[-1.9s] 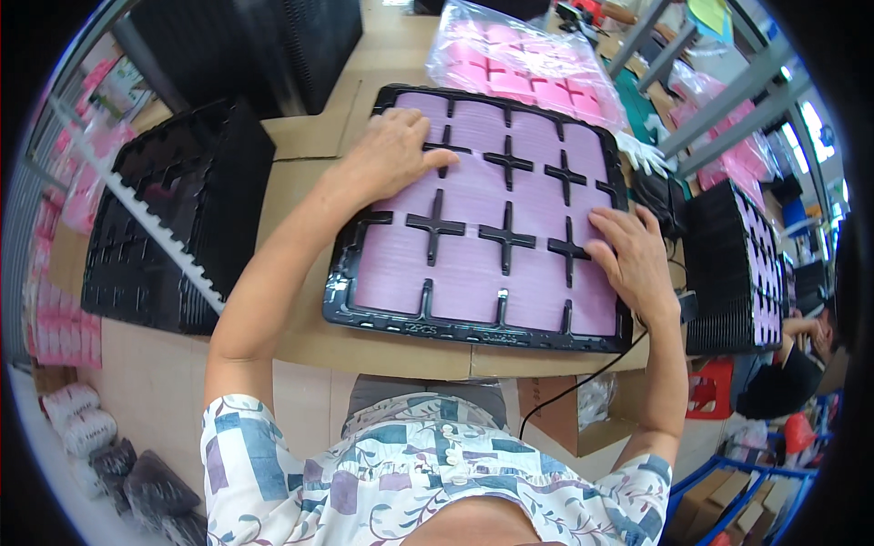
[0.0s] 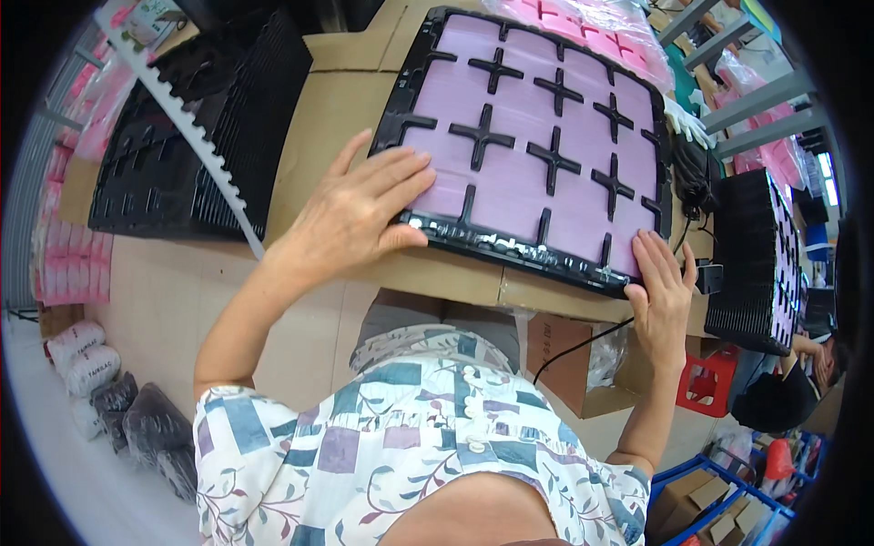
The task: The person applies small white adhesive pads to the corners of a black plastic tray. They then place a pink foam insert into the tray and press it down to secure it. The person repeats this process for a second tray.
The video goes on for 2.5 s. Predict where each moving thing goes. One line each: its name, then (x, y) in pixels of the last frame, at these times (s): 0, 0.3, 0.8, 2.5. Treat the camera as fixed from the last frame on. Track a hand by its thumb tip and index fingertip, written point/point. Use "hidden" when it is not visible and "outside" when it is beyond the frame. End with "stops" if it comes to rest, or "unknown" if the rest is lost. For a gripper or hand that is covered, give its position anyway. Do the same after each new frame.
black plastic tray with pink foam insert: (535, 136) (535, 136) (535, 136) (770, 254)
left hand: (426, 239)/(423, 173) (422, 225)/(415, 179) (417, 241)/(408, 190) (749, 205)/(749, 195)
right hand: (625, 285)/(642, 241) (620, 284)/(631, 233) (451, 260)/(465, 196) (789, 364)/(787, 349)

